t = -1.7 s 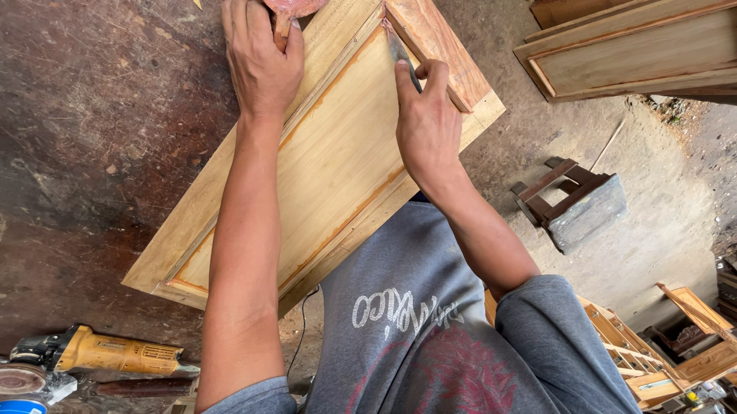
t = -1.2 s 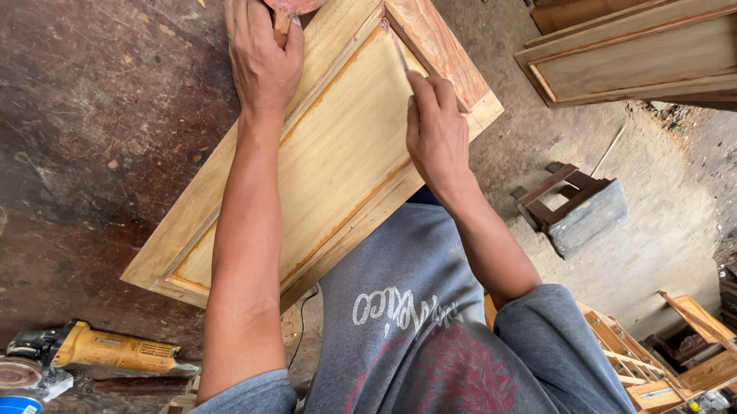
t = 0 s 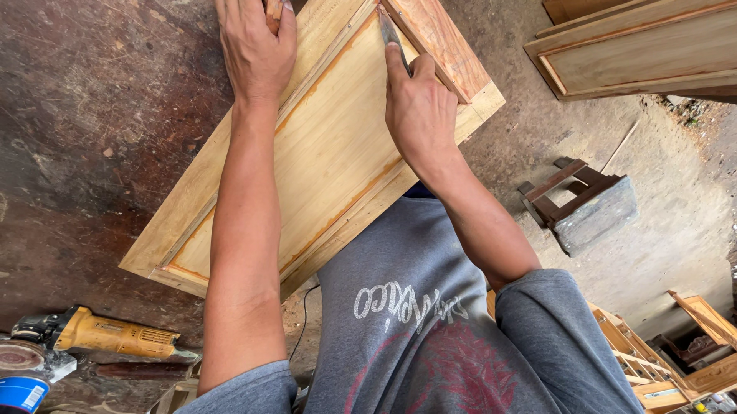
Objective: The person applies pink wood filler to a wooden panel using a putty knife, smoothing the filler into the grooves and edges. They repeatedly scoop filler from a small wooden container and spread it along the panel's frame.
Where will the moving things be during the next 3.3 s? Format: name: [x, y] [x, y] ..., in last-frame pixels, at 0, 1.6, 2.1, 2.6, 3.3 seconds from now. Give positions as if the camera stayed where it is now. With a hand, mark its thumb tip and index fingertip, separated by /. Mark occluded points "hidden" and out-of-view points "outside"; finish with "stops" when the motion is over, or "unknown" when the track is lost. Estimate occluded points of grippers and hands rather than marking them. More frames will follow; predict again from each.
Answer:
putty knife with dark handle: [394, 40] [388, 40] [388, 43] [389, 39] [419, 68]
right hand: [394, 78]/[396, 45] [386, 84]/[390, 47] [388, 90]/[392, 53] [387, 83]/[392, 46] [422, 107]/[424, 77]

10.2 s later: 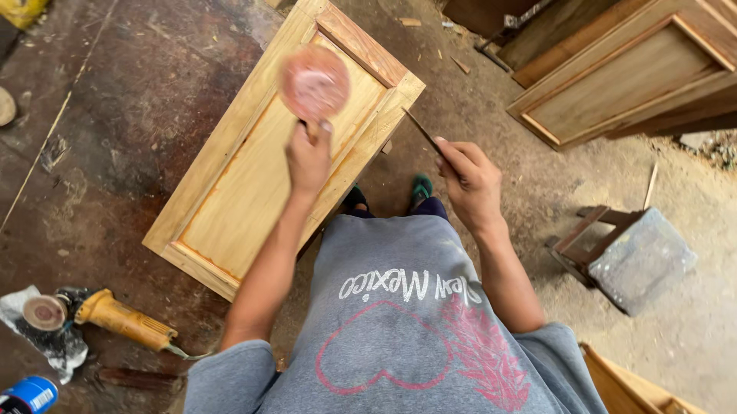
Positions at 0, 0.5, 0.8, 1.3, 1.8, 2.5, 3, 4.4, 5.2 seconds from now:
putty knife with dark handle: [432, 140] [508, 168] [533, 163] [485, 150] outside outside outside hidden outside
round wooden paddle with pink filler: [314, 84] [446, 142] [389, 171] [316, 183] [339, 62] [329, 139] [384, 163] [443, 9] [422, 119]
left hand: [325, 125]/[320, 128] [454, 183]/[444, 187] [412, 203]/[409, 216] [350, 205]/[344, 207] [384, 86]/[376, 85] [362, 115]/[359, 123] [390, 133]/[392, 142] [421, 3]/[432, 14] [417, 86]/[417, 98]
right hand: [442, 160]/[439, 142] [523, 190]/[516, 179] [537, 177]/[547, 157] [476, 173]/[475, 165] [557, 18]/[539, 15] outside outside unknown

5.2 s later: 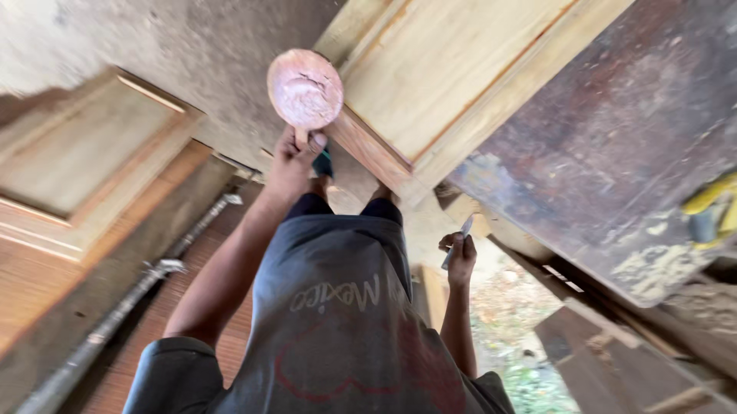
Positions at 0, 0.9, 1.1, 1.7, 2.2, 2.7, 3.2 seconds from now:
putty knife with dark handle: [457, 243] [496, 267] [471, 165] [395, 111] [426, 129] [419, 136] [422, 139]
round wooden paddle with pink filler: [305, 90] [237, 86] [263, 108] [281, 182] [285, 203] [286, 212] [291, 214]
left hand: [320, 133]/[316, 118] [264, 129]/[259, 121] [287, 141]/[284, 140] [299, 185]/[295, 183] [302, 190]/[306, 198] [301, 197]/[311, 208] [305, 199]/[313, 218]
right hand: [459, 226]/[449, 229] [487, 258]/[482, 253] [469, 171]/[467, 161] [412, 107]/[401, 106] [438, 120]/[424, 126] [437, 124]/[421, 131] [442, 127]/[426, 136]

